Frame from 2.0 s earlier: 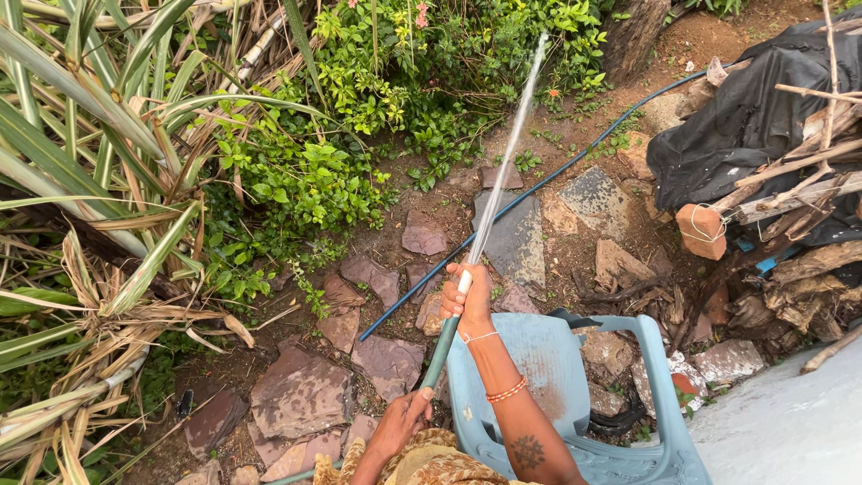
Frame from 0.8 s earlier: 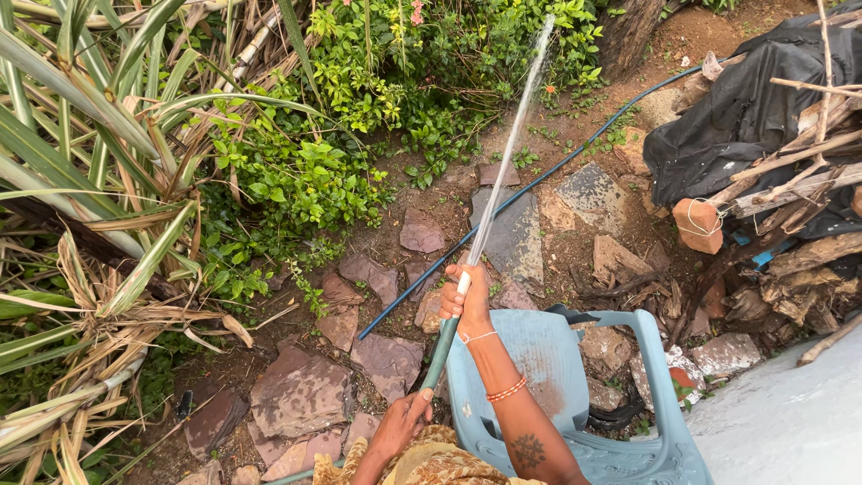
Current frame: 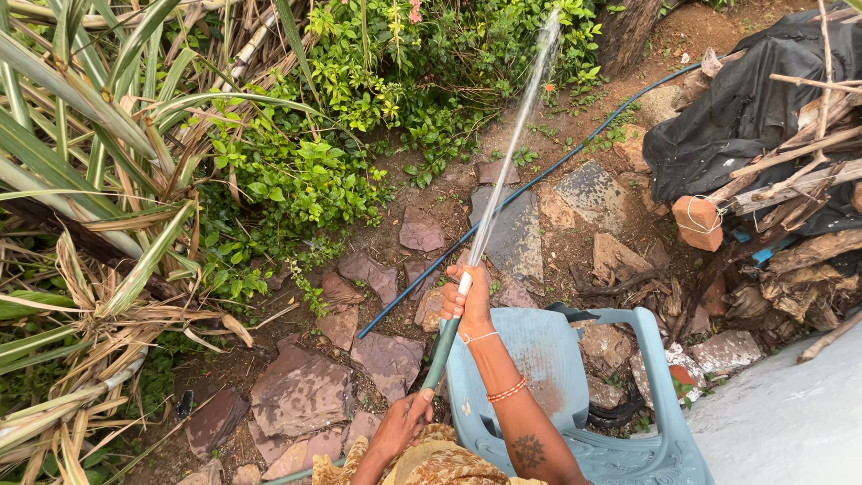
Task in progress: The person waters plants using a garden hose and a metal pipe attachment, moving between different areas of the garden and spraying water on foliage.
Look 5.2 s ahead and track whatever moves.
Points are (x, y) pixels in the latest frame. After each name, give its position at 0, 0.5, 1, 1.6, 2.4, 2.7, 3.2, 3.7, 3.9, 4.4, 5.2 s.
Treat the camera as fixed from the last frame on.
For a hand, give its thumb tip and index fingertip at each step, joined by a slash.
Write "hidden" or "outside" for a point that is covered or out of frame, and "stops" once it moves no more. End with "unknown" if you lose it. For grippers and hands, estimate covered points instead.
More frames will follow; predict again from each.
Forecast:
right hand: (467, 266)/(451, 272) (471, 267)/(454, 274) (477, 269)/(459, 275) (483, 271)/(465, 283) (486, 273)/(479, 292) stops

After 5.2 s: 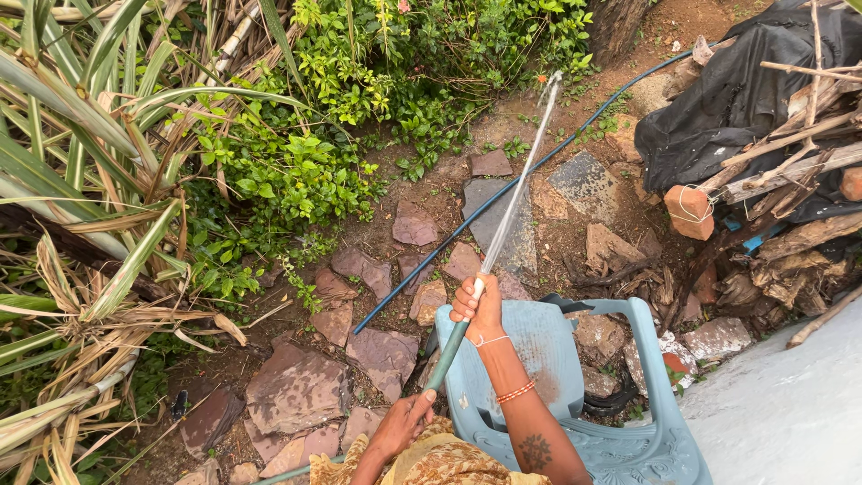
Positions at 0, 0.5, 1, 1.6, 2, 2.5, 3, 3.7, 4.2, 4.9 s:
green garden hose with white nozzle: (448, 353) (447, 355) (447, 357) (453, 379) (453, 406) (451, 413) stops
left hand: (431, 391)/(424, 422) (429, 393)/(424, 424) (429, 396)/(423, 427) (437, 421)/(430, 451) (439, 448)/(433, 481) (436, 451)/(432, 483) stops
right hand: (481, 272)/(475, 292) (479, 272)/(474, 293) (477, 273)/(473, 294) (483, 291)/(477, 310) (481, 315)/(476, 336) (485, 320)/(480, 342) stops

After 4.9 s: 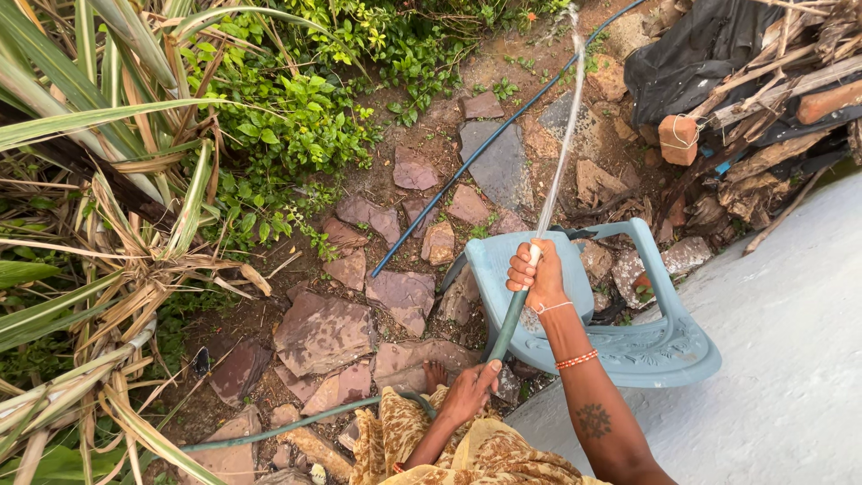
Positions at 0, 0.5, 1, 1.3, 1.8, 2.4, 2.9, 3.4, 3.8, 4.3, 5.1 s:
green garden hose with white nozzle: (509, 325) (508, 326) (507, 325) (505, 325) (503, 324) (492, 319) (486, 318) (481, 315) (456, 313) (452, 316) (411, 345)
left hand: (494, 362)/(490, 392) (495, 364)/(491, 393) (493, 363)/(488, 393) (492, 362)/(487, 393) (488, 363)/(484, 394) (483, 359)/(480, 388) (477, 357)/(476, 387) (471, 353)/(470, 383) (444, 356)/(447, 379) (443, 357)/(447, 382) (424, 385)/(441, 406)
right hand: (535, 240)/(532, 260) (533, 240)/(532, 261) (531, 240)/(529, 260) (528, 240)/(526, 259) (525, 241)/(523, 259) (507, 232)/(503, 250) (500, 229)/(494, 243) (494, 225)/(486, 239) (469, 223)/(459, 237) (457, 226)/(448, 238) (376, 260)/(372, 277)

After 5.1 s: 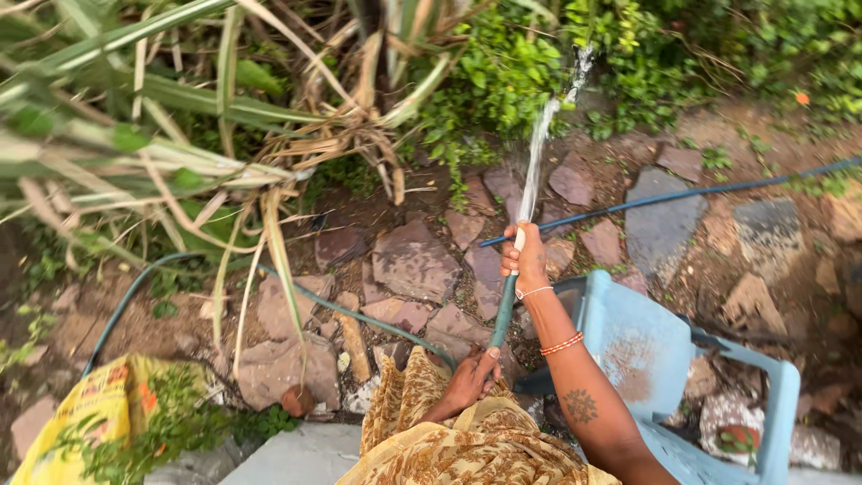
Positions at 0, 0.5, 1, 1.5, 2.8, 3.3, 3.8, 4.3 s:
green garden hose with white nozzle: (504, 313) (478, 305) (449, 308) (410, 317) (358, 359) (349, 372) (352, 377) (343, 373)
left hand: (492, 352)/(492, 379) (470, 347)/(473, 374) (444, 352)/(453, 380) (423, 363)/(418, 360) (357, 408)/(377, 411) (357, 425)/(375, 432) (351, 431)/(372, 448) (352, 419)/(376, 432)
right hand: (523, 224)/(509, 236) (488, 217)/(476, 233) (449, 222)/(440, 236) (404, 220)/(394, 239) (326, 277)/(320, 296) (336, 291)/(330, 295) (336, 285)/(335, 302) (310, 289)/(308, 304)

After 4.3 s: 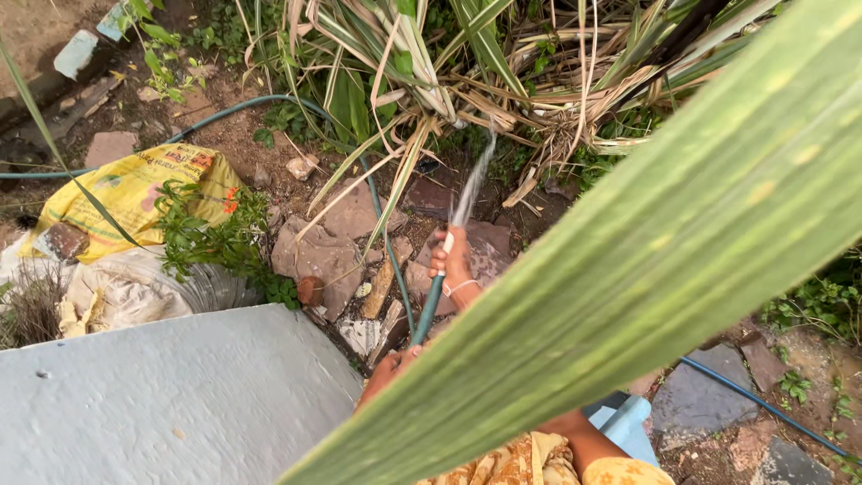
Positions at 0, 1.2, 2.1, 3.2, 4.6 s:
green garden hose with white nozzle: (430, 309) (461, 213) (462, 246) (474, 256) (492, 251)
left hand: (415, 347)/(419, 371) (458, 254)/(460, 280) (455, 247)/(468, 264) (464, 294)/(469, 316) (757, 447)/(723, 425)
right hand: (453, 228)/(439, 237) (466, 135)/(459, 156) (473, 129)/(463, 139) (493, 157)/(477, 168) (504, 129)/(500, 138)

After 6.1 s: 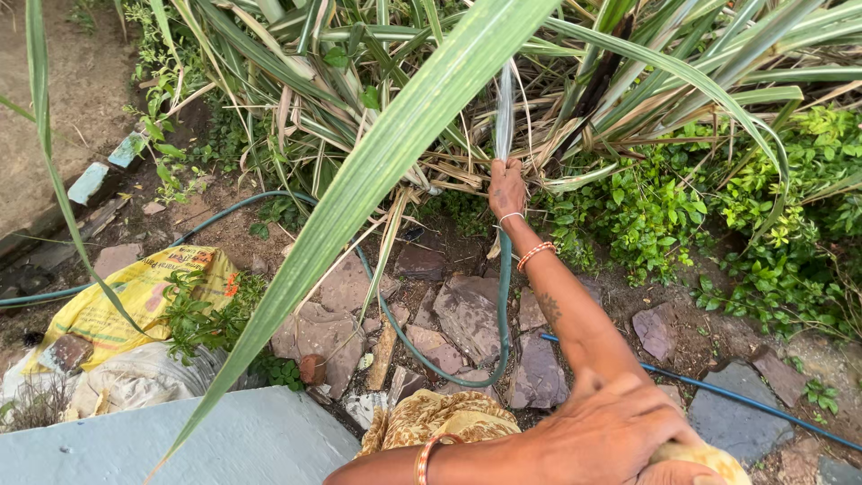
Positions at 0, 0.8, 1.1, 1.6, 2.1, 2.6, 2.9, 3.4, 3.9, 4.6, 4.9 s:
green garden hose with white nozzle: (505, 283) (500, 282) (496, 283) (485, 279) (473, 273) (478, 290) (478, 297) (477, 305) (479, 310) (486, 317) (498, 324)
left hand: (692, 474)/(672, 439) (678, 427)/(633, 395) (664, 427)/(648, 425) (396, 382)/(424, 369) (469, 312)/(480, 326) (476, 333)/(481, 349) (477, 339)/(489, 361) (478, 351)/(481, 373) (479, 355)/(479, 380) (486, 361)/(484, 383) (500, 365)/(499, 388)
right hand: (499, 160)/(504, 169) (495, 158)/(500, 167) (491, 157)/(494, 169) (482, 160)/(481, 168) (477, 171)/(468, 182) (477, 194)/(469, 210) (471, 202)/(462, 217) (474, 211)/(464, 225) (475, 216)/(465, 230) (478, 225)/(470, 236) (491, 232)/(480, 244)

